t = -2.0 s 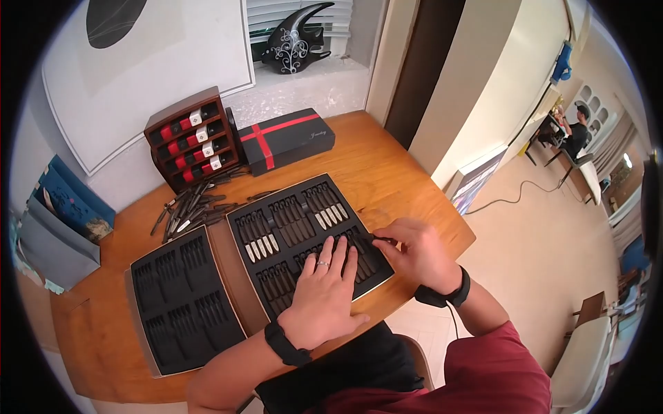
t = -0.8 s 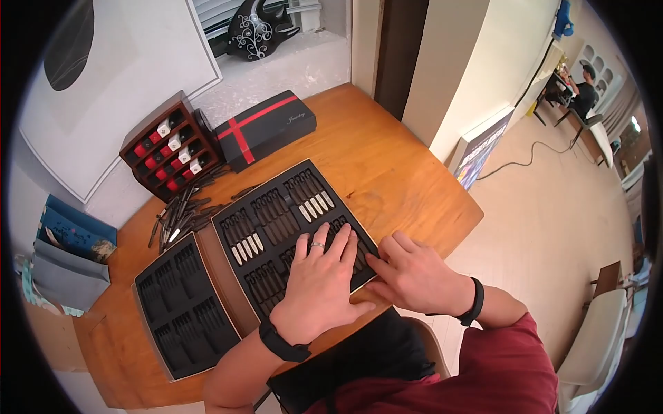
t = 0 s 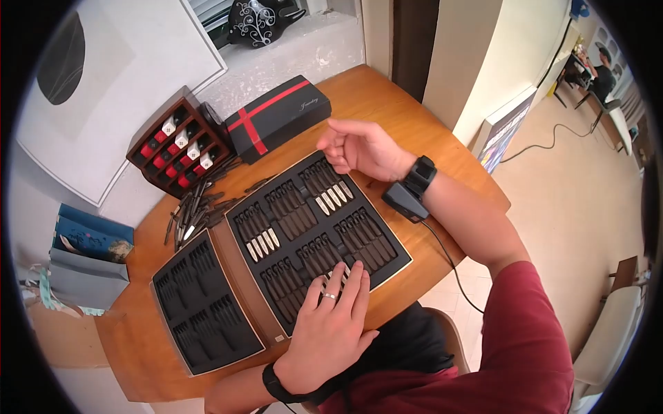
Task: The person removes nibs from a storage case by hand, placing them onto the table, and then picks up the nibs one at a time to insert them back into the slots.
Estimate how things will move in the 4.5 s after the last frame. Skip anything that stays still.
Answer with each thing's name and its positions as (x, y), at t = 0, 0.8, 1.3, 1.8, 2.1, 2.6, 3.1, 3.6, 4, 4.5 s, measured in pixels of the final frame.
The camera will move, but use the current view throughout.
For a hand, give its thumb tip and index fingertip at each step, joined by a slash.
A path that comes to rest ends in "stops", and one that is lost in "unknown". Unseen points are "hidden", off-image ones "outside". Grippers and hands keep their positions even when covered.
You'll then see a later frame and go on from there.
dark metal pen nib: hidden hidden hidden hidden hidden hidden hidden hidden (180, 258) (196, 251)
left hand: (371, 332)/(361, 276) (380, 321)/(363, 252) (384, 321)/(369, 249) (392, 312)/(380, 238) (394, 314)/(381, 240) (391, 312)/(379, 244) (228, 243)/(222, 236) (195, 217)/(192, 212) (180, 247)/(172, 222) (200, 260)/(196, 251)
right hand: (331, 122)/(325, 149) (327, 134)/(324, 153) (325, 138)/(324, 155) stops

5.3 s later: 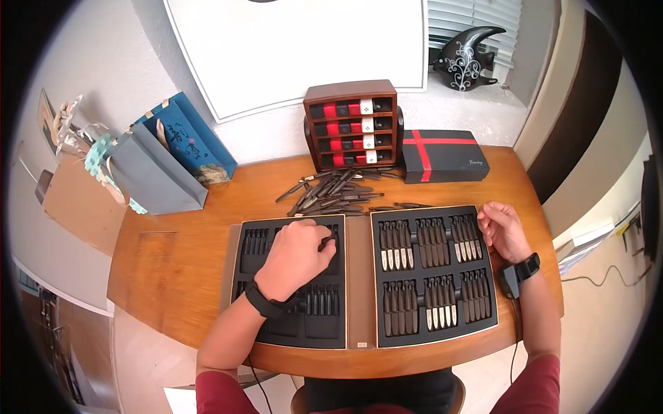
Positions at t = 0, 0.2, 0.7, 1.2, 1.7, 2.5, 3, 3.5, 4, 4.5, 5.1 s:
dark metal pen nib: (327, 239) (328, 240) (229, 238) (239, 247) (242, 251) (245, 260) stops
dark metal pen nib: hidden hidden hidden hidden hidden hidden hidden (286, 191) (266, 217) (257, 237) (247, 261)
left hand: (327, 244)/(327, 235) (329, 246)/(328, 237) (232, 241)/(233, 231) (241, 249)/(240, 238) (243, 262)/(242, 239) (245, 254)/(240, 219) (243, 253)/(245, 223) (246, 249)/(248, 223) (244, 248)/(247, 224) (249, 244)/(246, 224) (248, 251)/(248, 225)
right hand: (486, 204)/(481, 216) (487, 204)/(482, 217) (486, 206)/(483, 217) (488, 204)/(484, 216) (492, 203)/(486, 215) (431, 215)/(435, 223) (294, 204)/(285, 196) (285, 197)/(286, 192) (251, 230)/(254, 228) (240, 271)/(252, 262) (246, 291)/(247, 270)

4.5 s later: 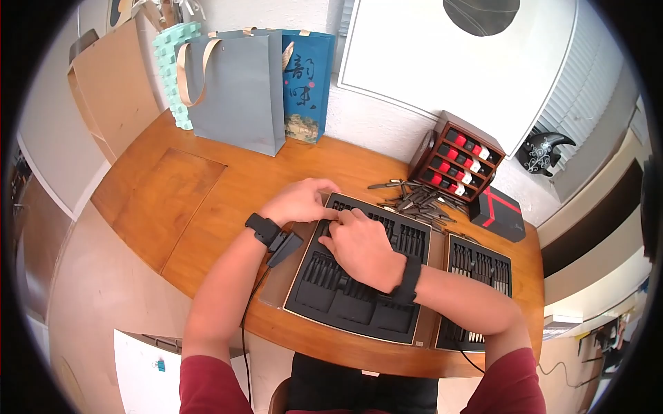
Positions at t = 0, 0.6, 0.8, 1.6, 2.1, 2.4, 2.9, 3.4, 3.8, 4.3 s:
dark metal pen nib: (350, 213) (332, 233) stops
dark metal pen nib: hidden hidden hidden (343, 216) (339, 224) (336, 235) stops
dark metal pen nib: hidden hidden hidden hidden hidden hidden hidden (408, 202) (413, 191) (353, 223)
left hand: (338, 216)/(333, 195) (337, 223)/(338, 197) (339, 222)/(338, 197) (337, 214)/(335, 196) (343, 210)/(334, 197) (344, 215)/(333, 194) (342, 223)/(334, 196) (343, 224)/(335, 197) (345, 222)/(334, 197) (351, 211)/(334, 195)
right hand: (325, 241)/(339, 235) (339, 265)/(341, 242) (408, 204)/(398, 194) (353, 219)/(354, 212) (344, 237)/(347, 226) (336, 272)/(344, 235) (348, 271)/(347, 243) (414, 207)/(410, 199) (407, 194)/(408, 189) (358, 229)/(365, 226)

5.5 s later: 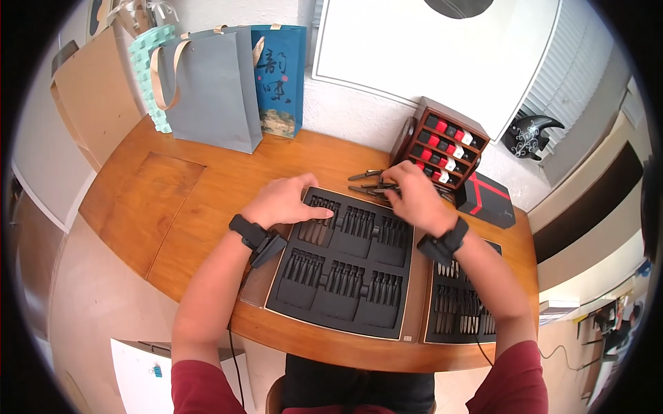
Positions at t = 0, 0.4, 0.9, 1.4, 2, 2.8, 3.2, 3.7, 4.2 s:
dark metal pen nib: (387, 186) (393, 192) (361, 199) (333, 214) (328, 235) (329, 236) (329, 236) (329, 236) hidden
shiny metal pen nib: hidden hidden hidden hidden hidden (377, 187) (390, 179) (352, 223) (343, 235)
left hand: (330, 216)/(311, 194) (329, 215)/(311, 189) (329, 213)/(310, 193) (328, 201)/(310, 190) (332, 216)/(311, 191) (335, 218)/(311, 195) (333, 215)/(311, 194) (339, 209)/(310, 193) (346, 227)/(307, 191)
right hand: (391, 192)/(386, 177) (393, 197)/(392, 188) (356, 206)/(356, 203) (337, 215)/(339, 210) (324, 276)/(332, 247) (386, 192)/(379, 183) (384, 186)/(389, 182) (359, 236)/(364, 236) (334, 278)/(349, 254)

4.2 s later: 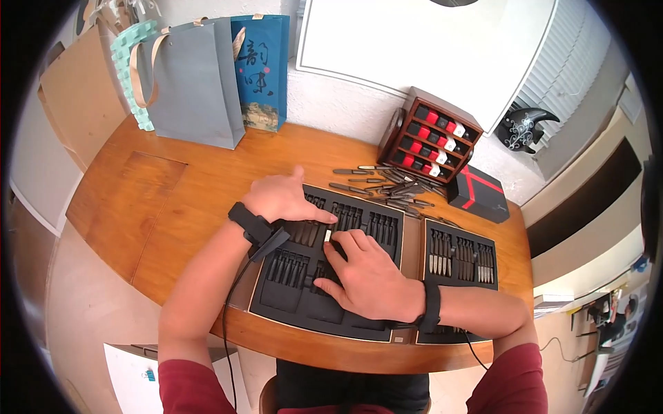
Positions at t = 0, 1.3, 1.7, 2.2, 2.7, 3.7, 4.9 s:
shiny metal pen nib: hidden (359, 177) (343, 208) (334, 237) stops
shiny metal pen nib: hidden hidden hidden hidden hidden (384, 183) (343, 230)
left hand: (331, 225)/(291, 187) (332, 222)/(292, 183) (345, 206)/(289, 178) (341, 216)/(292, 178) (335, 219)/(301, 179) (336, 219)/(314, 182) (339, 215)/(313, 180)
right hand: (320, 280)/(335, 254) (360, 182)/(365, 175) (343, 228)/(346, 220) (356, 260)/(347, 247) (374, 235)/(355, 224) (371, 188)/(376, 184) (349, 249)/(342, 242)

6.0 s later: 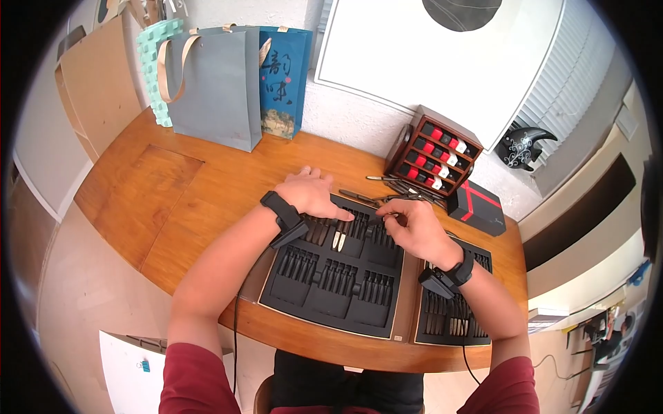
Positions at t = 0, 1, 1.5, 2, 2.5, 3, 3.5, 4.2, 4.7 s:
shiny metal pen nib: (388, 215) (351, 234) (348, 242) stops
shiny metal pen nib: (354, 196) (354, 196) (354, 196) (350, 194) (382, 206) (358, 233) (353, 243) stops
dark metal pen nib: hidden hidden hidden hidden hidden hidden hidden (389, 180) (377, 203)
right hand: (388, 218)/(382, 215) (343, 258)/(354, 250) (351, 259)/(354, 254) (358, 199)/(359, 193) (375, 209)/(375, 202) (354, 264)/(361, 253) (359, 268)/(360, 248) (384, 181)/(387, 175) (386, 200)/(389, 191)

